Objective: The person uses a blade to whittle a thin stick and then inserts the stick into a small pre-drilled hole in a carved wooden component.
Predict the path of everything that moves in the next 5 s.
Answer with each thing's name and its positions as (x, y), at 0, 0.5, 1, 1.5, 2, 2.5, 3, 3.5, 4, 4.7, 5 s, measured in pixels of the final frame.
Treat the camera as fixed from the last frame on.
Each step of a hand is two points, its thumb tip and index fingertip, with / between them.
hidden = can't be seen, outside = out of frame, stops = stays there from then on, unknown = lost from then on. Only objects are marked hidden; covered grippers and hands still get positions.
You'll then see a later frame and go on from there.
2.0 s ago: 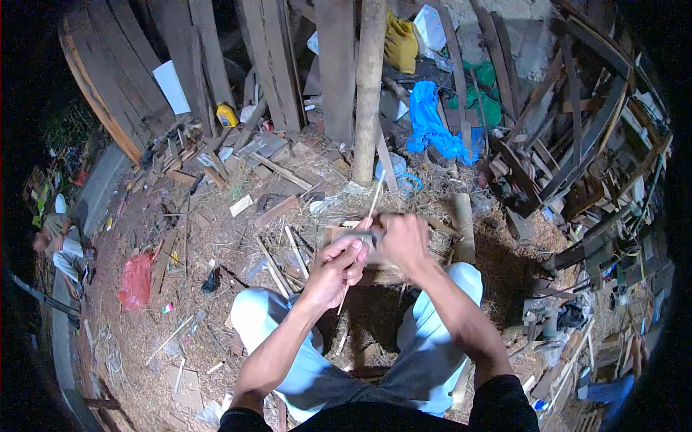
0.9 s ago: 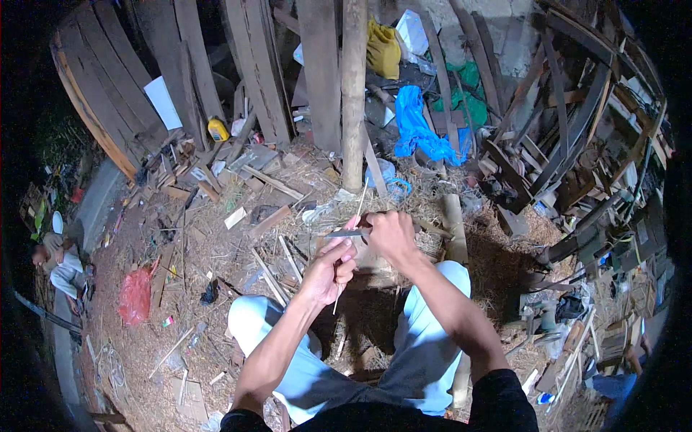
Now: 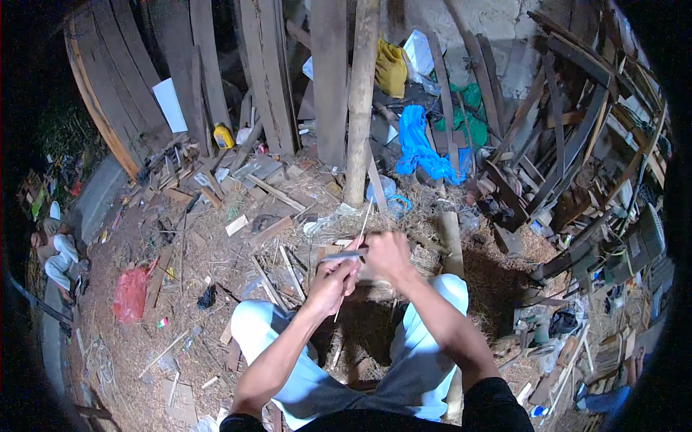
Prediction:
thin wooden stick: (355, 258) (353, 264) (352, 262) (355, 263) (344, 262) (351, 265) (355, 267) (353, 265) (353, 275) (324, 274) (320, 272)
small knife with dark handle: (362, 253) (390, 215) (365, 248) (369, 246) (390, 223) (359, 263) (376, 235) (401, 215) (409, 228) (397, 235) (395, 241)
right hand: (369, 246)/(371, 245) (393, 218)/(396, 217) (367, 244)/(372, 243) (365, 241)/(368, 239) (388, 223)/(392, 226) (365, 253)/(367, 254) (382, 236)/(382, 235) (398, 212)/(404, 222) (381, 227)/(374, 221) (366, 239)/(366, 237) (369, 244)/(373, 240)

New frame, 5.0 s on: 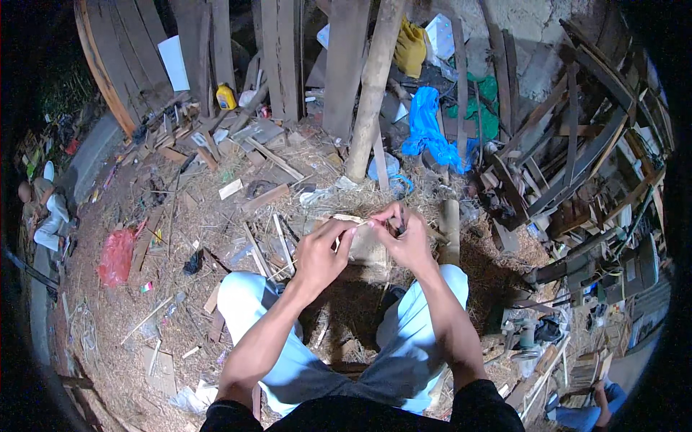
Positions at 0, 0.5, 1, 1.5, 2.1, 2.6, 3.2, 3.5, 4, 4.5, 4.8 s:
thin wooden stick: (319, 247) (314, 245) (309, 229) (309, 233) (364, 190) (381, 203) (385, 218) (364, 194) (374, 215) (386, 221) (382, 221)
small knife with dark handle: (402, 224) (407, 224) (404, 222) (390, 232) (366, 216) (359, 225) (415, 221) (427, 199) (391, 208) (416, 206) (408, 210)
left hand: (351, 232)/(352, 224) (354, 233)/(355, 229) (352, 230)/(353, 224) (351, 230)/(350, 227) (335, 228)/(337, 224) (348, 239)/(354, 241) (355, 245)/(359, 249) (334, 234)/(341, 238) (344, 245)/(349, 249) (349, 255)/(354, 256) (348, 252)/(354, 258)
right hand: (375, 223)/(379, 220) (376, 227)/(383, 226) (378, 225)/(377, 223) (375, 227)/(375, 220) (366, 223)/(361, 224) (368, 223)/(363, 233) (405, 207)/(401, 214) (428, 196)/(420, 195) (384, 210)/(378, 214) (413, 200)/(406, 204) (401, 202)/(395, 210)

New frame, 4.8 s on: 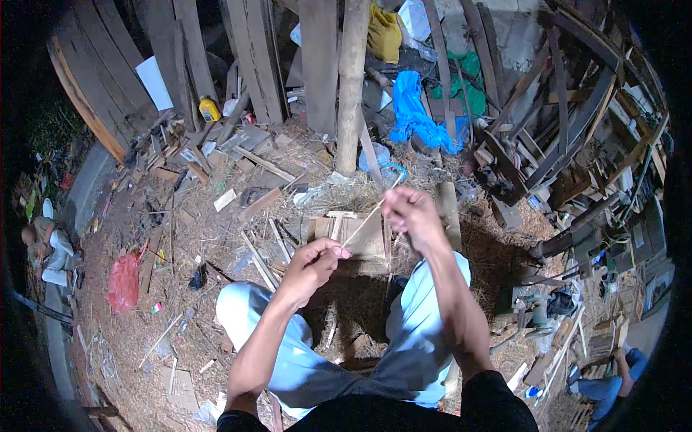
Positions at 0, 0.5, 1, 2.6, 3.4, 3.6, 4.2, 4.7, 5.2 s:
thin wooden stick: (370, 215) (367, 212) (357, 197) (370, 216) (364, 205) (370, 206) (375, 212) (371, 220) (342, 213)
small knife with dark handle: (397, 201) (415, 193) (389, 225) (395, 220) (418, 198) (392, 210) (394, 213) (396, 204) (381, 208)
left hand: (339, 251)/(346, 256) (335, 250)/(342, 258) (330, 240)/(340, 248) (339, 249)/(342, 261) (325, 242)/(327, 240) (331, 243)/(333, 239) (338, 250)/(340, 249) (344, 254)/(347, 252) (330, 239)/(337, 239)
right hand: (388, 193)/(383, 202) (411, 183)/(402, 184) (386, 200)/(377, 207) (387, 200)/(386, 213) (414, 185)/(408, 184) (387, 199)/(380, 194) (388, 200)/(380, 207) (388, 198)/(384, 207) (384, 207)/(382, 212)

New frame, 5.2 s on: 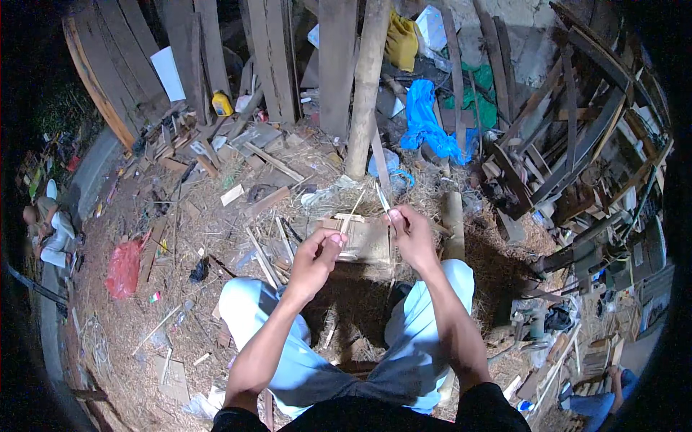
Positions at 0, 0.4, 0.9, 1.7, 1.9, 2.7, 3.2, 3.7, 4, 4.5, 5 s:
thin wooden stick: (351, 215) (349, 216) (356, 224) (357, 227) (356, 227) (357, 227) (356, 227) (359, 227) stops
small knife with dark handle: (389, 213) (386, 216) (371, 217) (382, 211) (379, 212) (382, 212) (374, 219) (375, 217) (366, 222) (358, 227) (365, 222)
left hand: (339, 239)/(345, 240) (335, 237)/(344, 241) (340, 242)/(341, 242) (340, 242)/(341, 239) (341, 243)/(341, 238) (342, 240)/(343, 241) (341, 242)/(341, 238) (343, 240)/(346, 242) (345, 240)/(349, 246) (347, 243)/(350, 251) (349, 243)/(353, 252)
right hand: (393, 211)/(390, 217) (381, 220)/(380, 216) (377, 218)/(375, 232) (385, 212)/(382, 231) (380, 216)/(378, 233) (389, 212)/(387, 232) (383, 216)/(382, 237) (371, 224)/(369, 240) (371, 223)/(366, 238) (368, 226)/(366, 241) (373, 222)/(369, 239)

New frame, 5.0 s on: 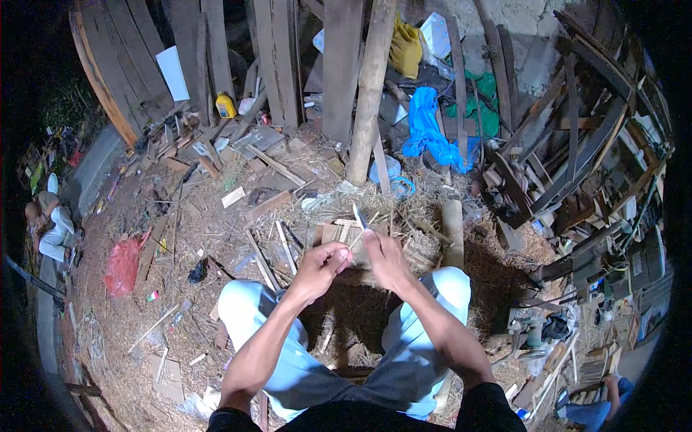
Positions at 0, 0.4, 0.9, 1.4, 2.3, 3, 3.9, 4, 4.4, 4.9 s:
small knife with dark handle: (365, 229) (368, 227) (354, 243) (361, 237) (362, 238) (364, 233) (355, 242) (377, 222) (365, 233) (376, 224)

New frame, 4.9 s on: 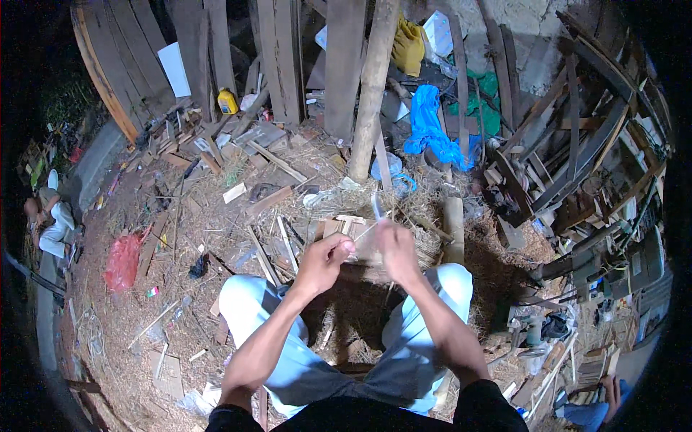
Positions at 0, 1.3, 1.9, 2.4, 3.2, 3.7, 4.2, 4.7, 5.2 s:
small knife with dark handle: (379, 219) (360, 236) (378, 219) (363, 234) (384, 225) (380, 226) (380, 224) (376, 228) (368, 234)
right hand: (374, 234)/(369, 245) (369, 232)/(366, 248) (379, 224)/(374, 244) (371, 234)/(368, 246) (387, 223)/(384, 234) (373, 233)/(377, 240) (373, 231)/(377, 238) (376, 229)/(377, 236) (371, 236)/(375, 244)

